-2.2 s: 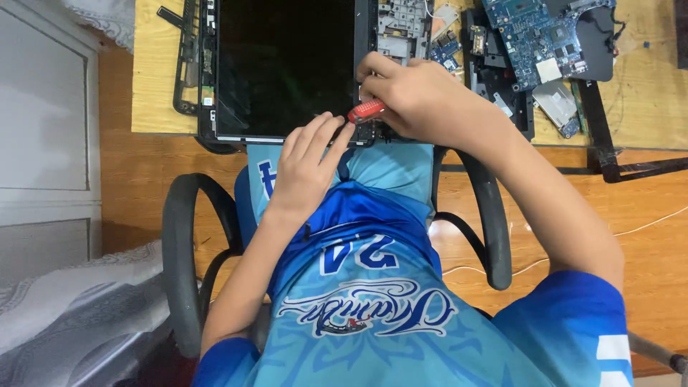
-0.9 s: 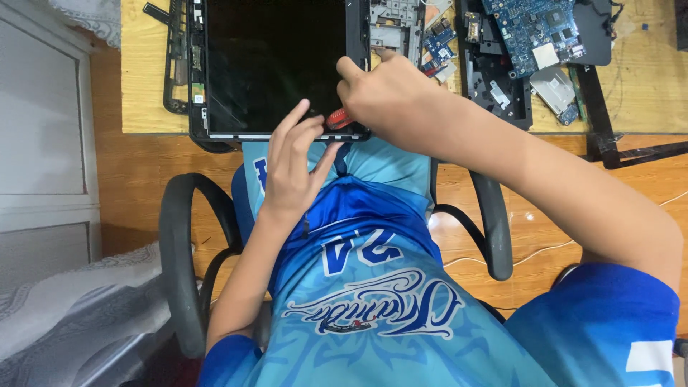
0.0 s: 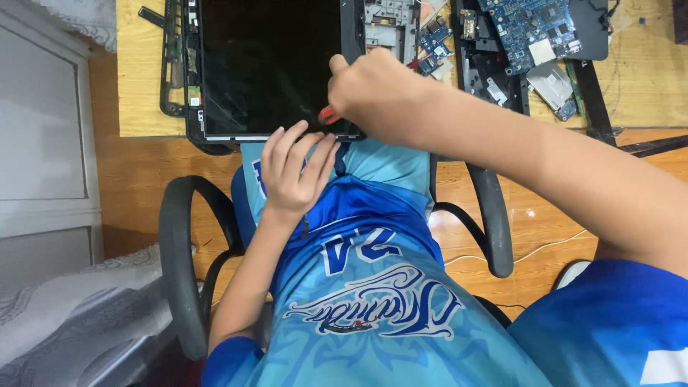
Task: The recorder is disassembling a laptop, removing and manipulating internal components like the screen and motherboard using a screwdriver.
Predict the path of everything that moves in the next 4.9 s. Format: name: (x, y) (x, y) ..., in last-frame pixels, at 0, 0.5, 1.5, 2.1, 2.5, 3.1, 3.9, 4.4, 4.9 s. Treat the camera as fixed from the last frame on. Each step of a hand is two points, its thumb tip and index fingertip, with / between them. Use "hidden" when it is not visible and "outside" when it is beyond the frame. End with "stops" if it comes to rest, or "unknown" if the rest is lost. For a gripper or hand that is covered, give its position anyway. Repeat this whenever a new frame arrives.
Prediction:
red-handled screwdriver: (329, 114) (328, 112) (347, 98) (349, 98) (418, 57) (375, 76) (372, 77) (372, 61) (360, 68)
left hand: (333, 144)/(330, 136) (336, 150)/(334, 131) (332, 148)/(336, 126) (330, 147)/(336, 121) stops
right hand: (363, 108)/(361, 97) (360, 115)/(355, 100) (363, 112)/(344, 95) (360, 114)/(349, 96) (398, 63)/(394, 62) (345, 92)/(357, 75) (342, 93)/(357, 79) (343, 86)/(401, 18) (357, 74)/(367, 26)

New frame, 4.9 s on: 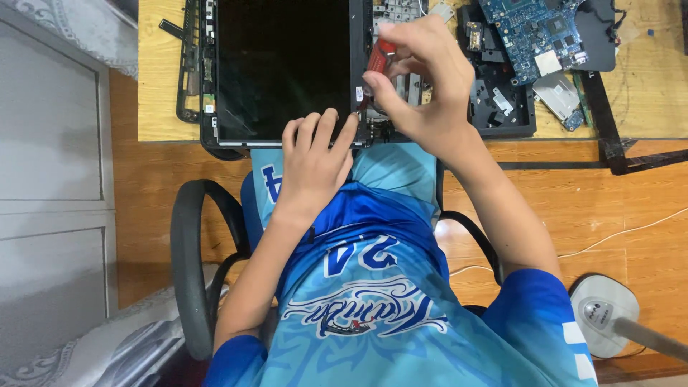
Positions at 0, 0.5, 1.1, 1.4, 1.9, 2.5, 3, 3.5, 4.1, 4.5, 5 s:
red-handled screwdriver: (377, 65) (375, 74) (373, 82) (373, 83) (382, 91) (394, 87) (377, 89) (380, 88) (381, 94) stops
right hand: (374, 71)/(385, 23) (378, 75)/(377, 35) (371, 91)/(380, 55) (366, 92)/(389, 62) (371, 101)/(397, 75) (387, 100)/(413, 74) (375, 99)/(379, 73) (383, 105)/(396, 74) (380, 116)/(392, 76) (388, 102)/(392, 68) (385, 115)/(389, 84)

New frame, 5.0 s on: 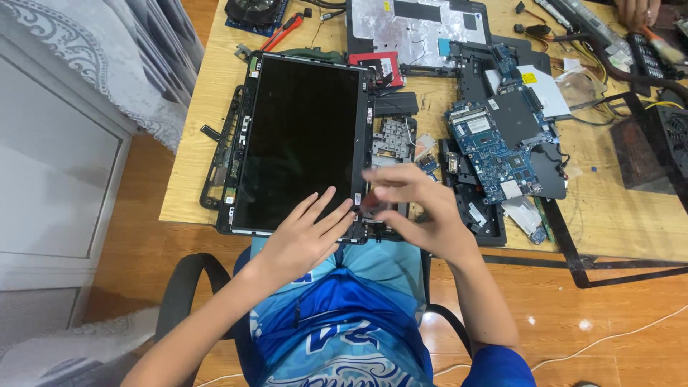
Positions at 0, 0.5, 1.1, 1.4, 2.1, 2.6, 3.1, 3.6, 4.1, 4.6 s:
red-handled screwdriver: (372, 201) (382, 207) (373, 196) (372, 202) (367, 206) (380, 204) (368, 217) (410, 242) (552, 216) (538, 221)
left hand: (338, 246)/(350, 216) (338, 246)/(351, 215) (339, 247)/(351, 217) (339, 247)/(351, 217) (342, 249)/(351, 217) (349, 255)/(347, 221) (348, 258)/(345, 224) (383, 258)/(382, 247) (432, 242)/(434, 227) (437, 247)/(439, 230)
right hand: (375, 215)/(379, 194) (383, 224)/(399, 201) (376, 207)/(385, 187) (371, 215)/(380, 197) (367, 217)/(381, 203) (385, 214)/(378, 187) (365, 223)/(367, 206) (405, 252)/(418, 216) (548, 212)/(584, 208) (533, 220)/(563, 212)

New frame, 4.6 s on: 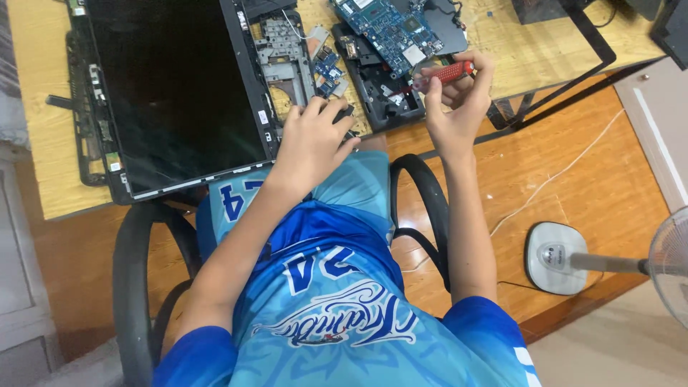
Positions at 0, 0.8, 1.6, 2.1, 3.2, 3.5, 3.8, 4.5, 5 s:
red-handled screwdriver: (439, 76) (443, 73) (446, 71) (452, 71) (475, 69) (463, 64) (378, 73) (262, 87) (239, 156)
laptop screen assembly: (172, 86) (172, 86) (172, 86) (172, 86) (172, 86) (172, 86) (172, 86) (117, 92) (126, 107)
left hand: (354, 142)/(349, 123) (352, 141)/(346, 124) (354, 139)/(348, 123) (354, 136)/(348, 122) (383, 82)/(387, 81) (377, 83)/(368, 75) (249, 130)/(240, 128) (119, 208)/(128, 201) (21, 178)/(42, 169)
right hand: (434, 77)/(457, 56) (440, 73)/(465, 52) (444, 69)/(468, 51) (450, 70)/(479, 53) (477, 65)/(509, 56) (466, 60)/(499, 51) (368, 72)/(387, 47) (242, 97)/(243, 65) (196, 159)/(218, 132)

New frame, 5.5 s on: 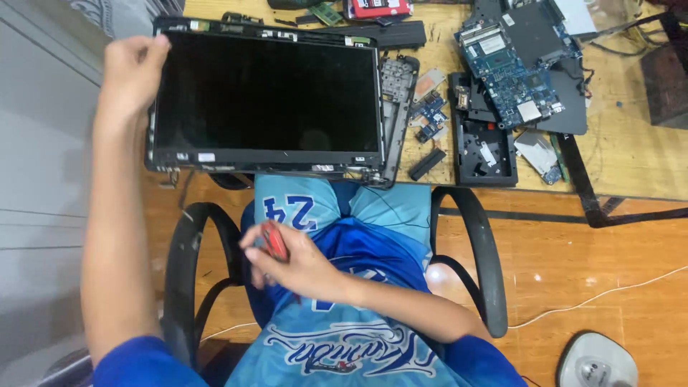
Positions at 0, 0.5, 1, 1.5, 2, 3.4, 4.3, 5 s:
red-handled screwdriver: (275, 245) (448, 134) (431, 116) (433, 117) (418, 117) (399, 120) (381, 120) (379, 105)
laptop screen assembly: (269, 97) (293, 88) (271, 91) stops
left hand: (160, 38)/(169, 52) (262, 57)/(249, 61) (354, 155)/(353, 148) (341, 155)/(354, 138) (343, 153)/(356, 140) (347, 167)/(352, 147) (352, 179)/(356, 150) (354, 187)/(360, 149)
right hand: (253, 250)/(251, 238) (432, 130)/(419, 129) (452, 96)/(429, 92) (448, 101)/(428, 97) (433, 104)/(419, 92) (385, 118)/(392, 82) (375, 118)/(398, 98) (392, 111)/(392, 77)

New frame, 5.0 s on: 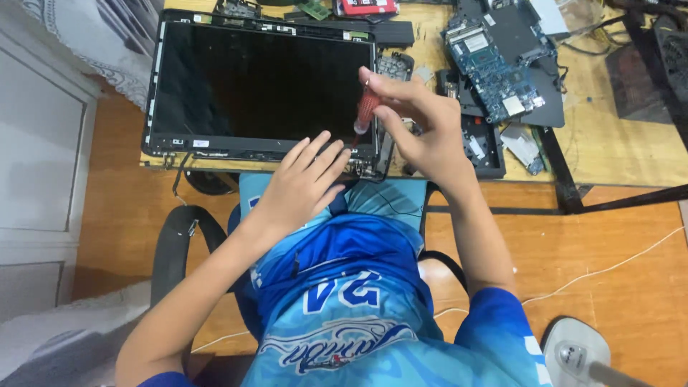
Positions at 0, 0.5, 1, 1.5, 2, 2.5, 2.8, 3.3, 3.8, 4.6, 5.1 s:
red-handled screwdriver: (365, 111) (367, 124) (379, 122) (378, 118) (366, 118) (368, 121) (359, 128) (355, 132) (445, 120) (498, 233) (519, 174)
left hand: (342, 192)/(347, 155) (340, 192)/(345, 153) (341, 191)/(347, 153) (341, 184)/(346, 155) (325, 178)/(345, 150) (328, 177)/(343, 151) (329, 177)/(344, 152) (326, 176)/(341, 150) (331, 196)/(326, 147) (173, 112)/(154, 102) (155, 114)/(133, 98)
right hand: (377, 116)/(376, 85) (358, 133)/(375, 106) (391, 123)/(393, 92) (376, 123)/(388, 91) (369, 120)/(372, 91) (364, 121)/(375, 96) (352, 132)/(355, 99) (350, 137)/(354, 114) (438, 128)/(449, 99) (518, 258)/(499, 250) (518, 162)/(543, 161)

